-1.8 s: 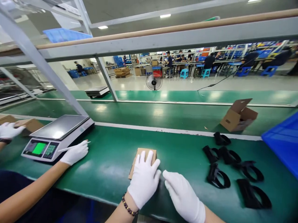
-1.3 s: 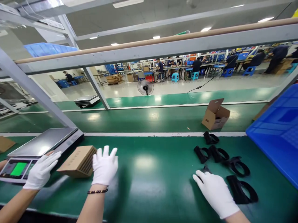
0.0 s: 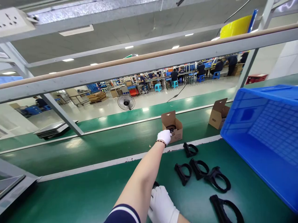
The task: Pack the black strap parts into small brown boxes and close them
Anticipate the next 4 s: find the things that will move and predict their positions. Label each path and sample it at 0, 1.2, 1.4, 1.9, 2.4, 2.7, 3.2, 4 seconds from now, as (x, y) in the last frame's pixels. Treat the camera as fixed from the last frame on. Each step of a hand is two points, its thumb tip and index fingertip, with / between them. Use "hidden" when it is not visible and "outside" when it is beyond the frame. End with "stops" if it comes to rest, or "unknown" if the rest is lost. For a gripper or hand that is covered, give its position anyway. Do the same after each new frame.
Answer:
small brown cardboard box: (173, 129) hidden outside outside outside outside outside outside
black ring strap part: (156, 186) outside outside hidden hidden hidden hidden hidden
left hand: (172, 137)/(169, 134) outside outside/(109, 202) outside/(124, 213) outside/(124, 212) outside/(126, 208) outside/(115, 198) outside/(101, 211)
right hand: (146, 203)/(148, 199) outside (146, 197)/(144, 177) outside/(135, 201) (145, 220)/(133, 214) outside outside (161, 181)/(160, 170)

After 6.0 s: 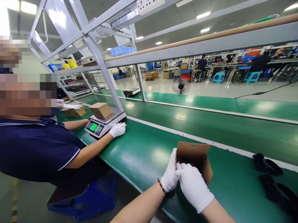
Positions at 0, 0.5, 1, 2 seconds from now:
black ring strap part: (202, 167) (195, 174) (194, 171) hidden
left hand: (179, 171)/(174, 149) (183, 164)/(175, 147) (184, 168)/(181, 148) (192, 182)/(191, 164)
right hand: (181, 169)/(178, 169) (209, 165)/(209, 153) (209, 170)/(207, 156) (201, 182)/(195, 171)

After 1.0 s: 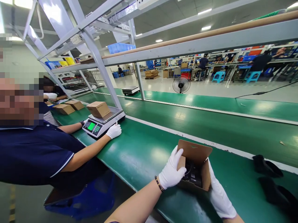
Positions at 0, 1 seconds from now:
left hand: (183, 170)/(180, 150) (190, 186)/(190, 167)
right hand: (208, 173)/(206, 158) (200, 186)/(194, 174)

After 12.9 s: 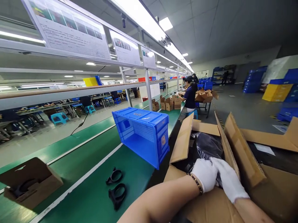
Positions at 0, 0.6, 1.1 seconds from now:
left hand: (220, 179)/(215, 161) (218, 165)/(215, 162) (218, 126)/(217, 132)
right hand: (212, 160)/(209, 159) (211, 171)/(215, 162) (214, 167)/(209, 165)

